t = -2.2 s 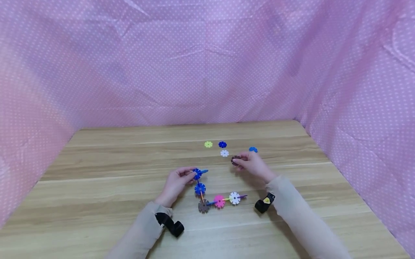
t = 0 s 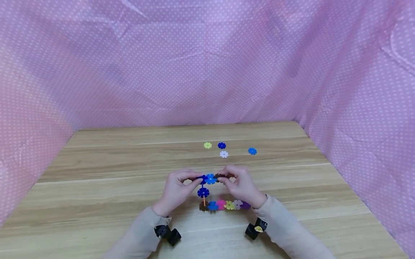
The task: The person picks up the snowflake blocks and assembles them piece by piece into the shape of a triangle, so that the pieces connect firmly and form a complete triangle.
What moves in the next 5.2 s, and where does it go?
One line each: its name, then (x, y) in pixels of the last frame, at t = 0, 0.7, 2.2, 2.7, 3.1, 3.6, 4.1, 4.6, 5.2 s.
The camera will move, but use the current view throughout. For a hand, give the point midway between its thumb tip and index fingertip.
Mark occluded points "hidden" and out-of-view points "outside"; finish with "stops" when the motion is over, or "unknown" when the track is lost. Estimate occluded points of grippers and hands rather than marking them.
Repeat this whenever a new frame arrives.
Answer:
multicolored snowflake block assembly: (221, 205) (217, 202) (214, 201) stops
light blue snowflake block: (252, 151) (252, 151) (252, 150) (251, 152) (250, 157) (242, 163) (230, 170) (223, 173) (221, 176)
right hand: (216, 179) (212, 177) (252, 148) (248, 153) (247, 158) (240, 166) (227, 169) (221, 175) (220, 177)

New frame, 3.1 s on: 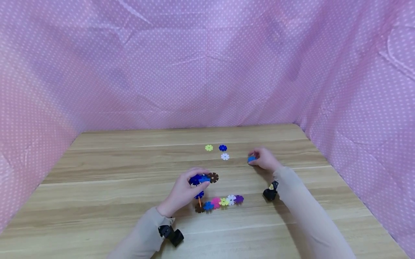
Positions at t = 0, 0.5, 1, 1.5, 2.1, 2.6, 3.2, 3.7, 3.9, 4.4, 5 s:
brown snowflake block: (213, 177) (214, 177) (214, 177) (213, 176) (214, 178) (215, 181) (212, 179) (205, 175) stops
light blue snowflake block: (251, 159) (243, 165) (231, 172) (224, 175) (222, 177) (222, 180) (220, 178) (213, 173) stops
left hand: (209, 180) (209, 180) (209, 180) (208, 178) (211, 180) (211, 183) (209, 181) (200, 176) stops
right hand: (248, 160) (241, 168) (229, 171) (222, 176) (221, 179) (219, 182) (218, 178) (229, 164) (229, 158) (225, 154) (222, 158)

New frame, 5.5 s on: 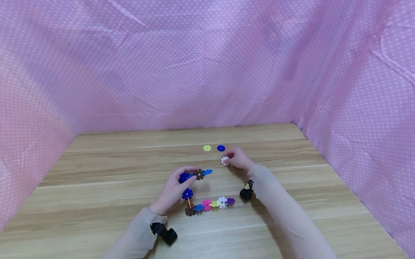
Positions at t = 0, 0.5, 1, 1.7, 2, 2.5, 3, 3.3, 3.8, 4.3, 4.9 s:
light blue snowflake block: (207, 172) (207, 169) (210, 172) (213, 177) (212, 178) (212, 179) (212, 180) (209, 179) (207, 175) stops
white snowflake block: (225, 160) (222, 159) (219, 169) (222, 174) (221, 175) (221, 177) (218, 177) (216, 177) (214, 173) stops
left hand: (195, 175) (194, 172) (197, 175) (201, 179) (201, 180) (203, 181) (204, 182) (201, 181) (197, 178) stops
right hand: (222, 162) (221, 162) (217, 171) (221, 174) (220, 175) (219, 177) (218, 179) (216, 178) (216, 171) (224, 163) (223, 149)

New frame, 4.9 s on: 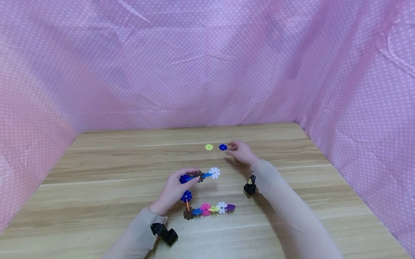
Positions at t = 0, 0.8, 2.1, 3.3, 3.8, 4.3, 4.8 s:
multicolored snowflake block assembly: (206, 209) (205, 210) (205, 210) (204, 209) (203, 209) (205, 211) (219, 212)
dark blue snowflake block: (223, 147) (227, 155) (228, 170) (223, 171) (219, 173) (222, 176) (227, 168)
right hand: (225, 148) (222, 161) (224, 174) (222, 174) (220, 177) (221, 179) (225, 170)

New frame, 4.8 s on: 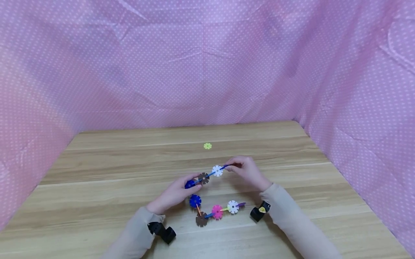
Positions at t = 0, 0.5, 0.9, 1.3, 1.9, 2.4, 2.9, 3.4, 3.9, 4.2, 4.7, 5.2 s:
multicolored snowflake block assembly: (217, 212) (217, 219) (214, 214) (213, 212) (213, 212) (214, 212) (214, 212) (214, 212) (217, 206) (221, 198) (226, 198) (228, 201)
brown snowflake block: (204, 178) (195, 189) (188, 189) (186, 190) (186, 191) (186, 191) (186, 191) (187, 191) (186, 189) (189, 190) (198, 196) (201, 198)
light blue snowflake block: (211, 174) (200, 183) hidden hidden hidden hidden hidden hidden hidden hidden (201, 189) (204, 191)
white snowflake block: (217, 170) (206, 177) (198, 178) (194, 178) (194, 178) (195, 179) (194, 179) (194, 178) (191, 174) (192, 175) (203, 180) (207, 183)
dark blue snowflake block: (224, 167) (212, 172) (203, 171) (199, 171) (199, 172) (199, 172) (199, 172) (198, 171) (193, 167) (194, 167) (205, 173) (209, 175)
yellow snowflake block: (207, 145) (207, 145) (207, 145) (207, 145) (206, 146) (212, 156) (217, 165) (223, 167) (227, 175) (226, 168) (220, 164) (215, 169)
left hand: (200, 181) (205, 177) (198, 178) (194, 179) (193, 179) (193, 180) (193, 180) (192, 180) (189, 176) (192, 175) (203, 180) (209, 178)
right hand: (223, 169) (213, 172) (216, 167) (213, 160) (205, 157) (212, 164) (218, 171) (223, 173) (224, 183) (222, 175) (217, 166) (213, 167)

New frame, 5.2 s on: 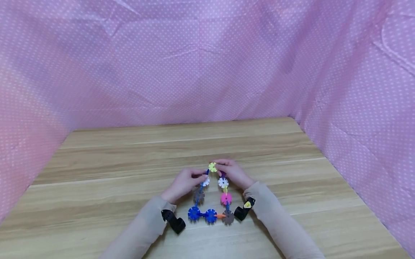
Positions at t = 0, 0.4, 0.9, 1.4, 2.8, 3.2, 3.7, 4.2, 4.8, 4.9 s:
multicolored snowflake block assembly: (226, 199) (226, 199) (225, 198) (224, 198) (223, 201) (221, 202) (219, 204) (216, 197) stops
brown snowflake block: (199, 196) (200, 197) (200, 197) (199, 196) (198, 196) (195, 201) (191, 204) (191, 199) stops
light blue snowflake block: (202, 189) (202, 190) (202, 189) (202, 188) (201, 188) (197, 193) (193, 195) (193, 191) stops
white snowflake block: (205, 181) (207, 182) (206, 181) (206, 181) (206, 182) (200, 185) (195, 187) (195, 184) stops
dark blue snowflake block: (207, 173) (209, 174) (209, 172) (209, 173) (208, 174) (202, 177) (198, 179) (197, 176) stops
yellow snowflake block: (213, 167) (213, 167) (212, 167) (212, 167) (211, 169) (205, 171) (200, 174) (199, 170) stops
left hand: (206, 176) (209, 177) (209, 177) (208, 177) (208, 178) (199, 176) (198, 176) (197, 172) stops
right hand: (211, 165) (212, 167) (212, 166) (213, 166) (210, 169) (206, 174) (207, 180) (203, 181) stops

